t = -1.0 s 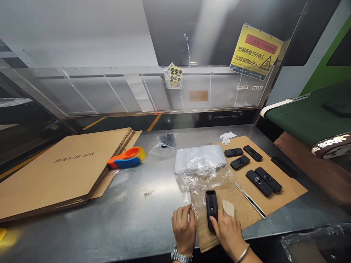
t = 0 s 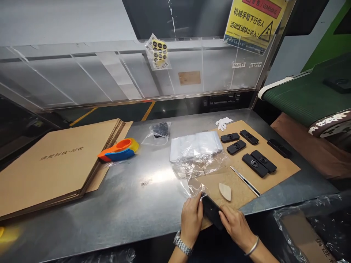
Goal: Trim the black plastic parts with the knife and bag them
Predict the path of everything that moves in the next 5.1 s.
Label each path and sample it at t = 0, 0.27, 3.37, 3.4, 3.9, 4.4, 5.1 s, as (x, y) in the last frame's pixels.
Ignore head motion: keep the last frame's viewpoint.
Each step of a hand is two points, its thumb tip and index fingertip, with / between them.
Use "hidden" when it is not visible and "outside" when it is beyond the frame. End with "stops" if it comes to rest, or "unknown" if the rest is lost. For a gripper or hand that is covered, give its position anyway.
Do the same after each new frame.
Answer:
black plastic housing: (338, 85) (338, 85) outside outside (284, 135) (228, 220) (224, 242)
left hand: (201, 202)/(204, 194) (205, 209)/(210, 201) unknown
right hand: (221, 212)/(219, 218) (222, 207)/(218, 206) outside (350, 74)/outside (292, 145)/(302, 125) (256, 238)/(246, 209) (229, 206)/(223, 198)

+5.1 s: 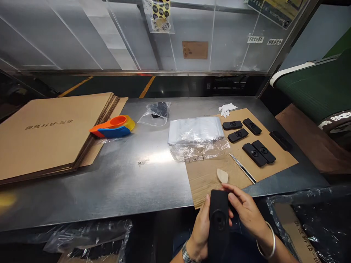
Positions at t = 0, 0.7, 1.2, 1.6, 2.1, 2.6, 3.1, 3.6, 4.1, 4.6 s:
black plastic housing: (219, 223) (214, 210) (217, 220) (213, 220) (215, 222) (212, 224) (205, 207) (212, 214) (214, 223) (207, 214)
beige wedge-shaped pad: (222, 176) (222, 176) (222, 176) (221, 175) (224, 213) (220, 217) (225, 171) stops
left hand: (210, 194)/(228, 200) (207, 206)/(220, 203) (216, 242)/(219, 201) (217, 253)/(214, 202) (222, 245)/(222, 207) (222, 240)/(221, 210) (213, 212)/(205, 194) (218, 232)/(210, 193) (212, 226)/(209, 199) (200, 196)/(217, 205)
right hand: (229, 192)/(222, 183) (226, 194)/(217, 188) (231, 189)/(224, 185) (220, 179)/(219, 169) (227, 230)/(214, 210) (223, 233)/(209, 211) (224, 174)/(222, 164) (222, 203)/(217, 192) (225, 208)/(228, 203) (222, 189)/(222, 191)

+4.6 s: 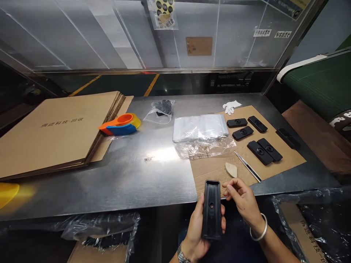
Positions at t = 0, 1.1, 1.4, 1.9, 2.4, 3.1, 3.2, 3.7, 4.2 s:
black plastic housing: (212, 210) (191, 194) (188, 194) (186, 196) (184, 197) (170, 205) (168, 207) (166, 212) (171, 202)
metal utility knife: (248, 167) (240, 193) (215, 230) (212, 230) (212, 229) (207, 229) (205, 230) (202, 233) (211, 215)
left hand: (205, 193)/(222, 202) (180, 185)/(195, 176) (174, 188)/(190, 176) (172, 191)/(189, 178) (168, 197)/(185, 179) (151, 215)/(170, 188) (150, 218)/(167, 190) (146, 226)/(163, 193) (155, 209)/(171, 187)
right hand: (227, 186)/(227, 188) (235, 180)/(234, 177) (212, 232)/(223, 246) (211, 230)/(217, 245) (210, 230)/(215, 245) (216, 231)/(205, 222) (217, 231)/(205, 220) (213, 233)/(201, 223) (219, 224)/(207, 207)

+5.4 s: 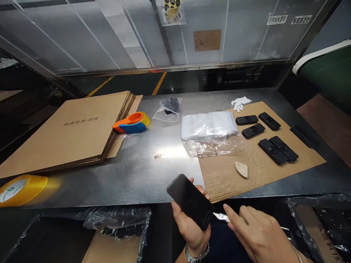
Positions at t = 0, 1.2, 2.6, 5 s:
black plastic housing: (190, 202) (197, 198) (229, 216) (217, 207)
metal utility knife: (227, 219) (232, 216) (234, 204) (235, 209)
left hand: (174, 198)/(192, 181) (184, 190)/(201, 178) (219, 195)/(234, 209) (210, 194)/(227, 199)
right hand: (233, 223)/(224, 207) (234, 218)/(238, 226) (225, 209)/(230, 206) (226, 223)/(224, 202)

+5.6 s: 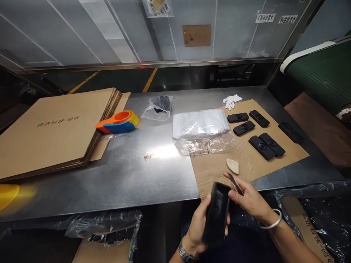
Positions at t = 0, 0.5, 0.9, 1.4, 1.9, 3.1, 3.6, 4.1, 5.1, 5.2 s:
black plastic housing: (217, 214) (210, 207) (215, 218) (216, 215) (213, 214) (213, 216) (203, 186) (203, 180) (206, 184) (206, 184)
metal utility knife: (237, 186) (237, 218) (228, 206) (225, 207) (227, 199) (226, 197) (226, 176) (222, 176) stops
left hand: (211, 192)/(229, 214) (199, 194)/(200, 185) (212, 208)/(207, 192) (215, 208)/(208, 192) (214, 213)/(209, 194) (219, 216)/(213, 197) (203, 174)/(200, 175) (201, 164)/(199, 158) (214, 132)/(216, 133) (214, 135)/(217, 135)
right hand: (227, 192)/(221, 180) (233, 238)/(224, 208) (230, 208)/(221, 203) (229, 210)/(221, 202) (229, 203)/(223, 199) (227, 198)/(223, 198) (222, 174)/(217, 170) (211, 145)/(209, 145) (212, 132)/(212, 135) (214, 134)/(212, 137)

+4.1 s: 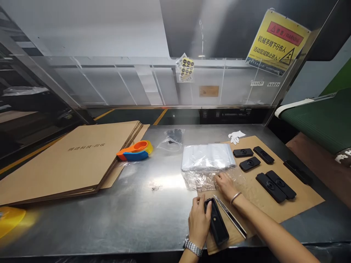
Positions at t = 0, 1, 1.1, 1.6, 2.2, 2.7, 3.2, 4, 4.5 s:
black plastic housing: (217, 221) (220, 225) (220, 225) (220, 225) (220, 225) (220, 225) (220, 225) (220, 216) (222, 242)
clear plastic bag: hidden (217, 173) (218, 174) (217, 176) (226, 180) (224, 185) (222, 190) (201, 189) (206, 196)
left hand: (209, 202)/(207, 194) (222, 168)/(224, 169) (222, 171)/(224, 171) (215, 171)/(217, 173) (220, 187)/(218, 187) (201, 181)/(198, 178) (207, 182)/(205, 179) (188, 194)/(190, 186) (201, 207)/(205, 201)
right hand: (219, 180)/(216, 180) (220, 168)/(220, 170) (222, 170)/(220, 172) (222, 175)/(223, 170) (239, 171)/(236, 170) (244, 183)/(241, 183) (240, 193)/(235, 193) (222, 209)/(222, 209) (231, 235)/(235, 249)

